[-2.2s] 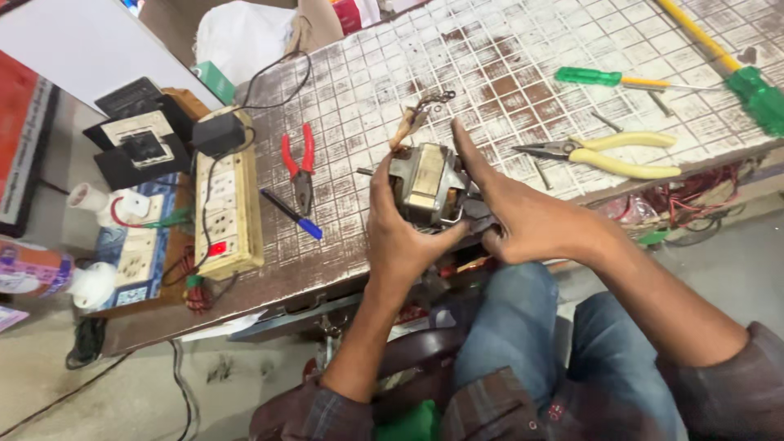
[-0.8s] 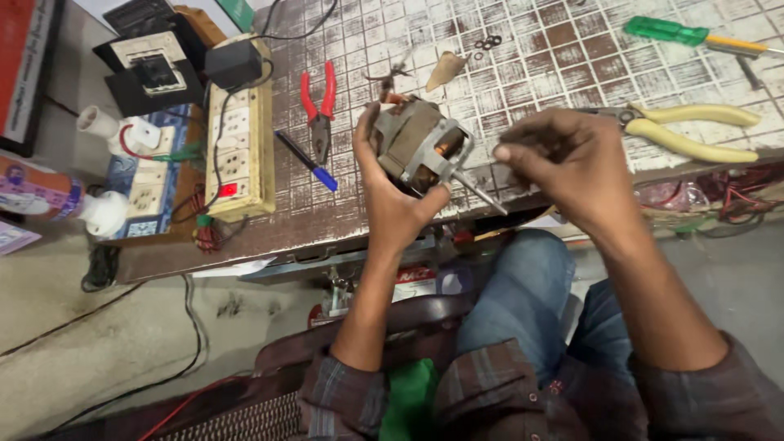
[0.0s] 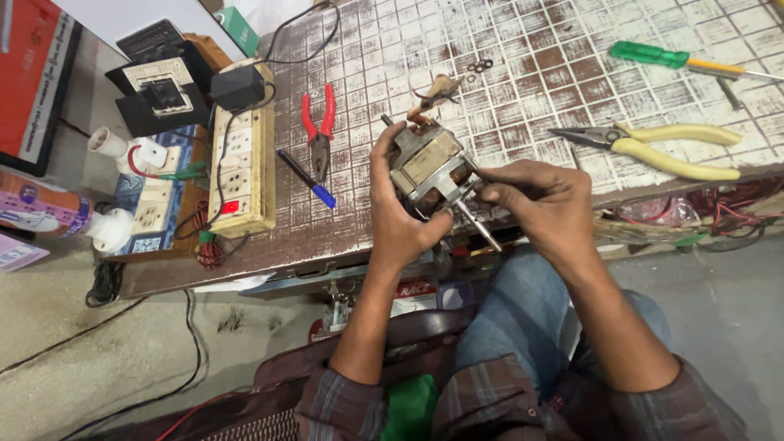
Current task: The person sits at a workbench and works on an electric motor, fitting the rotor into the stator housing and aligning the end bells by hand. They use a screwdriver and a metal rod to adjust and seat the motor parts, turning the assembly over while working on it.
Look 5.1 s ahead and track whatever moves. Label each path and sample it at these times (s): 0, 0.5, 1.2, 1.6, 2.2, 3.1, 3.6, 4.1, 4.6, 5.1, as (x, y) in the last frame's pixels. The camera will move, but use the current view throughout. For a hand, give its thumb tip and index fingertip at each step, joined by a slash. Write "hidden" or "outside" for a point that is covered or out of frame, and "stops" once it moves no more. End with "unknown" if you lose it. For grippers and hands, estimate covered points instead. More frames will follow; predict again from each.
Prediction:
short green-handled screwdriver: (686, 61) (686, 61) (686, 61) (686, 61) (686, 61) (686, 61) (686, 61) (686, 61) (672, 59) (650, 200)
right hand: (489, 189)/(484, 170) (496, 184)/(493, 167) (472, 156)/(487, 167) (467, 150)/(488, 163) (479, 156)/(488, 156) (477, 152)/(490, 160) (473, 149)/(489, 159) (474, 146)/(491, 159) (636, 35)/(681, 3) (766, 211)/(645, 210)

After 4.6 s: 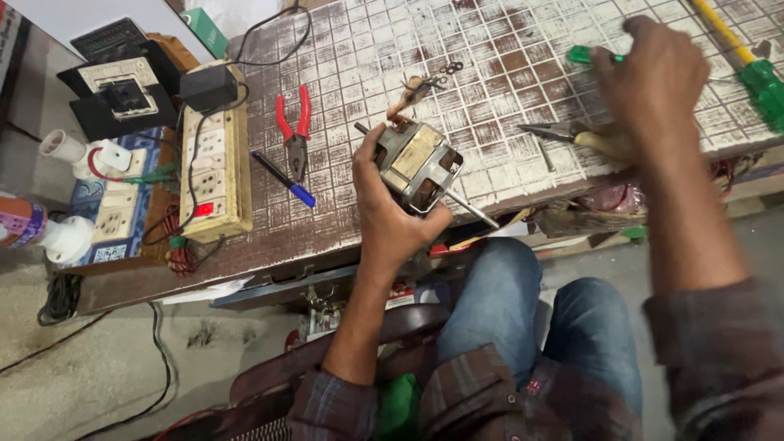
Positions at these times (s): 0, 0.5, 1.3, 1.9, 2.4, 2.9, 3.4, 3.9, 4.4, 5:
short green-handled screwdriver: (619, 59) (609, 181) (538, 218) (537, 218) (538, 210) (529, 214) (546, 211) (531, 214) (536, 214) (539, 211)
right hand: (587, 38)/(623, 11) (703, 184)/(605, 191) (539, 230)/(554, 220) (534, 226)/(553, 218) (550, 214)/(551, 222) (535, 222)/(542, 216) (551, 222)/(562, 217) (532, 223)/(547, 219) (532, 227)/(553, 209) (542, 228)/(559, 213)

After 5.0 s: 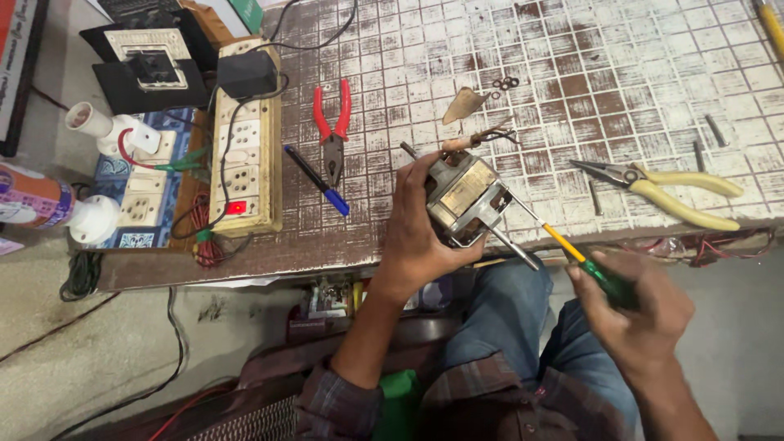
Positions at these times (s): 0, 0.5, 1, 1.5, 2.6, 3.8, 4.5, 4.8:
electric motor: (467, 196) (468, 197) (467, 197) (455, 194) (459, 191) (458, 181) stops
short green-handled screwdriver: (582, 260) (593, 253) (589, 256) (654, 185) (694, 128) stops
long yellow-shafted screwdriver with green handle: (773, 29) (773, 29) (773, 29) (773, 29) hidden (607, 311) (615, 316) (615, 317)
left hand: (483, 237)/(436, 152) (486, 238)/(435, 150) (483, 236)/(437, 151) (495, 219)/(415, 169) (480, 240)/(431, 146) (494, 204)/(435, 136) (491, 199)/(436, 147) (494, 200)/(434, 150)
right hand: (582, 276)/(601, 263) (597, 262)/(612, 254) (587, 263)/(604, 255) (655, 206)/(670, 191) (753, 206)/(780, 188) (647, 386)/(670, 375) stops

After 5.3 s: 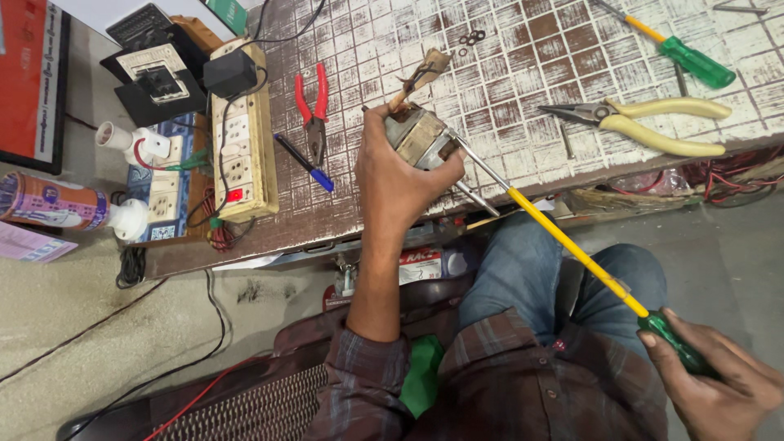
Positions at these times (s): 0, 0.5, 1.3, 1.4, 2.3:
long yellow-shafted screwdriver with green handle: (577, 251) (580, 254) (585, 250) (588, 249) (592, 246)
left hand: (459, 153)/(397, 110) (450, 157)/(398, 101) (446, 164)/(360, 81) stops
right hand: (649, 328)/(672, 311) (662, 328)/(684, 311) (663, 329)/(690, 313) (663, 329)/(687, 313) (663, 321)/(690, 296)

